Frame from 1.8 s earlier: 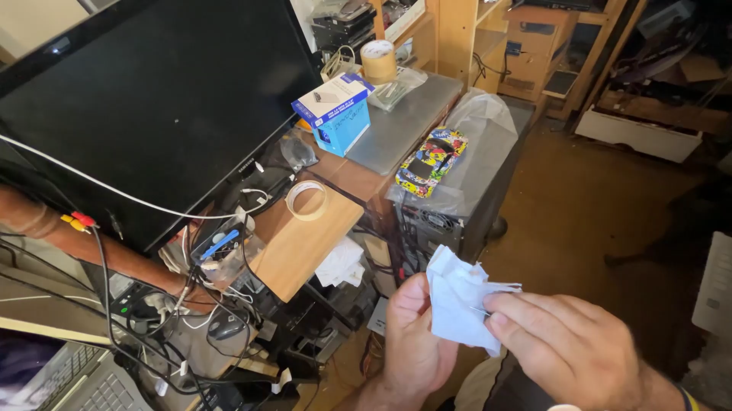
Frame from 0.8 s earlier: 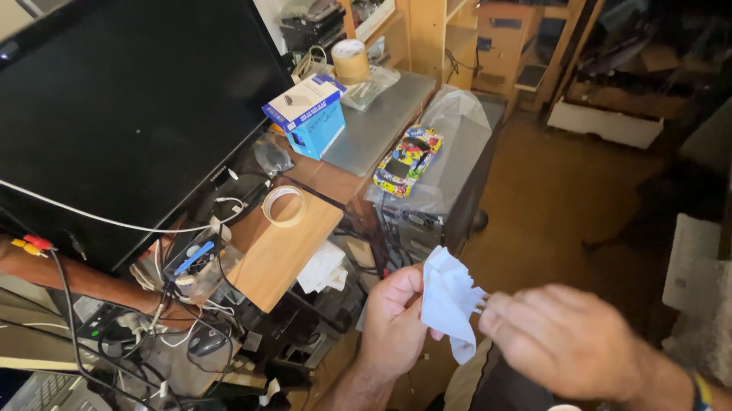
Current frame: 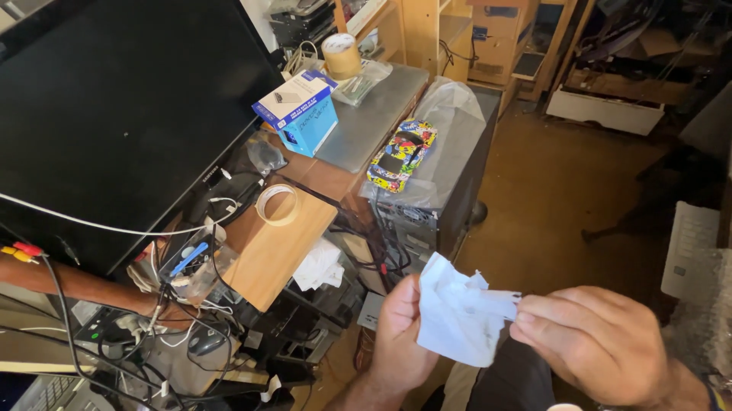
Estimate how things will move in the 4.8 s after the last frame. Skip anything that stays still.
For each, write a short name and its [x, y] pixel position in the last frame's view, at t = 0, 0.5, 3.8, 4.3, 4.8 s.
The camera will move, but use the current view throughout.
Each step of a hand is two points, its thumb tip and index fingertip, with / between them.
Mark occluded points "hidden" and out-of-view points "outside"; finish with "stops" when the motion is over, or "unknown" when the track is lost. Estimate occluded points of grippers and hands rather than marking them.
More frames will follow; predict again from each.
left hand: [454, 305]/[448, 292] [474, 316]/[470, 300] unknown
right hand: [512, 330]/[530, 319] [501, 316]/[518, 348] outside outside outside

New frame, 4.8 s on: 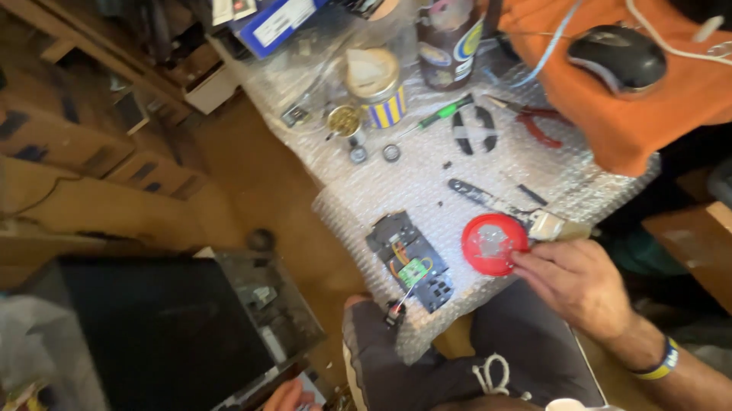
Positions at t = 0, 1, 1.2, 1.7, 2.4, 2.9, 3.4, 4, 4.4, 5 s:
left hand: [315, 397]/[298, 377] [367, 264]/[355, 239] [367, 257]/[358, 235] [370, 251]/[365, 236] [367, 252]/[363, 238] [343, 283]/[340, 267] [331, 328]/[327, 310] [333, 326]/[332, 308] [331, 328]/[329, 312] [330, 332]/[328, 317]
right hand: [516, 273]/[516, 256] [510, 287]/[502, 259] [514, 286]/[509, 257] [534, 287]/[530, 260] [555, 272]/[556, 240] [512, 185]/[512, 152] [481, 171]/[472, 161] [450, 164]/[446, 164] [461, 170]/[447, 155] [485, 161]/[479, 105]

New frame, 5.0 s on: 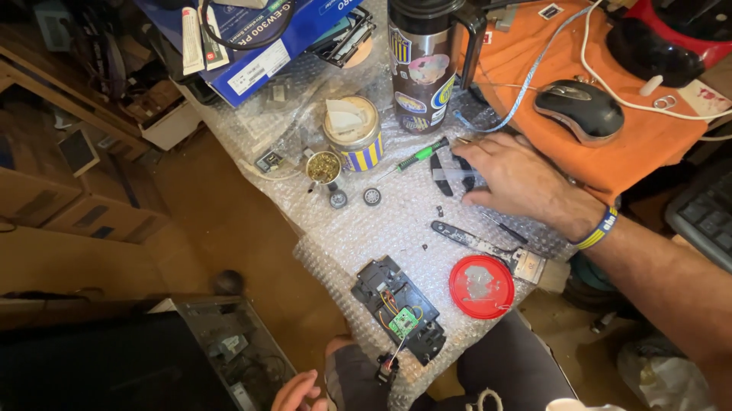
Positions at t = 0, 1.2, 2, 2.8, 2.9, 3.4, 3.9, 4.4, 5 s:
curved black plastic bumper: [467, 171] [460, 182] [485, 190] [538, 269] [538, 317] [480, 382] [467, 407] outside outside
left hand: [318, 392]/[314, 375] outside/[324, 395] outside outside outside outside/[448, 401] outside outside outside
right hand: [466, 202]/[457, 149] [481, 177]/[475, 166] [501, 182]/[500, 173] [556, 258]/[554, 233] [560, 305]/[552, 274] [504, 371]/[493, 347] [495, 394]/[485, 371] [498, 395]/[485, 371] outside/[500, 402]

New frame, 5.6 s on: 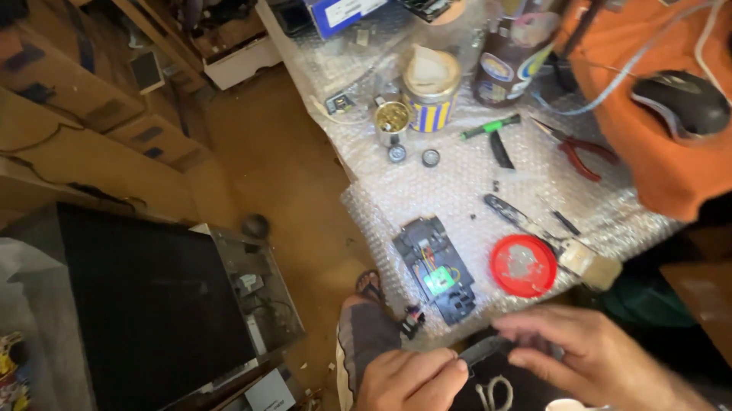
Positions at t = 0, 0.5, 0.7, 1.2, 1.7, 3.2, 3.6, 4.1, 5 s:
black toy car chassis with circuit board: [435, 269] [434, 266] [437, 269] [439, 270] [437, 275] [458, 286] [458, 285] [459, 282] [464, 287]
curved black plastic bumper: [484, 347] [440, 198] [445, 194] [511, 267] [496, 254] [449, 266] [450, 268] [448, 259] [456, 254]
left hand: [450, 380]/[463, 365] [390, 247]/[383, 231] [396, 249]/[389, 230] [403, 256]/[394, 233] [409, 269]/[393, 247] [431, 295]/[421, 256] [430, 290]/[426, 257] [437, 270]/[438, 253] [446, 259]/[444, 256]
right hand: [512, 362]/[498, 332] [467, 208]/[456, 183] [470, 202]/[458, 182] [538, 279]/[523, 269] [520, 269]/[504, 255] [478, 255]/[467, 242] [482, 252]/[470, 245] [479, 249]/[473, 249] [480, 250]/[462, 248]

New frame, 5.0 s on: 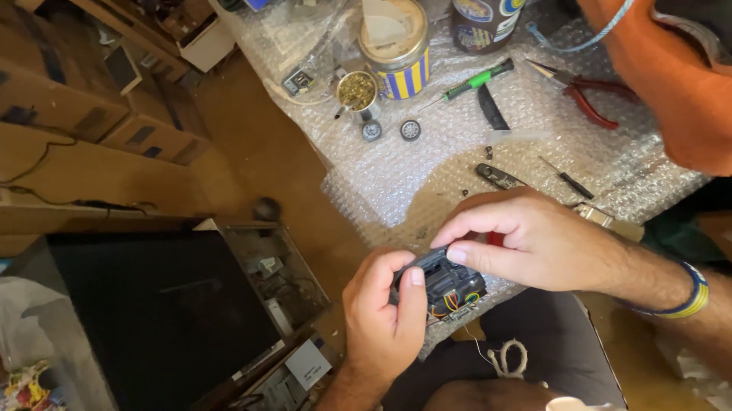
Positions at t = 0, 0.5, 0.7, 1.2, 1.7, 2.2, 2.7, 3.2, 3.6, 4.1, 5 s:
black toy car chassis with circuit board: [447, 287] [440, 289] [436, 290] [431, 291] [432, 292] [432, 290] [433, 291] [432, 291] [439, 291] [434, 296] [434, 296]
curved black plastic bumper: [426, 261] [422, 269] [419, 272] [419, 273] [420, 275] [420, 272] [420, 273] [419, 272] [427, 273] [423, 279] [423, 278]
left hand: [412, 271]/[414, 264] [425, 298]/[414, 270] [422, 298]/[414, 272] [421, 300]/[410, 273] [420, 301]/[411, 276] [421, 300]/[412, 275] [419, 299]/[412, 274] [423, 300]/[412, 274] [427, 306]/[414, 276] stops
right hand: [451, 256]/[434, 252] [450, 254]/[445, 250] [446, 256]/[443, 253] [443, 259]/[443, 257] [446, 260]/[445, 257] [447, 259]/[446, 256] [446, 257]/[445, 253] [445, 256]/[447, 256] [454, 257]/[452, 255] [454, 267]/[453, 260] [451, 265]/[453, 261]

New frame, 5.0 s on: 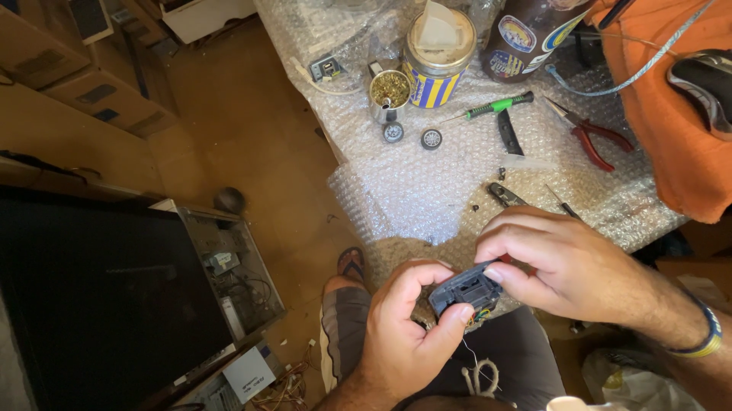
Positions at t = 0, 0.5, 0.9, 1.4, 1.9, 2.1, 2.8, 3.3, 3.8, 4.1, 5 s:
curved black plastic bumper: [459, 280] [458, 280] [458, 280] [460, 281] [460, 282] [461, 283] [461, 283] [459, 282] [461, 282] [460, 274] [431, 216]
left hand: [462, 304]/[452, 280] [461, 304]/[452, 279] [462, 303]/[453, 282] [463, 303]/[454, 279] [461, 303]/[453, 278] [460, 301]/[451, 278] [461, 302]/[450, 280] [459, 301]/[450, 278] [460, 301]/[450, 277] [459, 307]/[437, 265] [464, 309]/[456, 288]
right hand: [489, 269]/[485, 267] [489, 269]/[484, 267] [491, 269]/[487, 267] [494, 271]/[487, 267] [499, 273]/[487, 267] [501, 275]/[488, 268] [498, 274]/[485, 268] [497, 273]/[484, 267] [497, 272]/[484, 266] [499, 265]/[486, 259] [453, 215]/[468, 214]

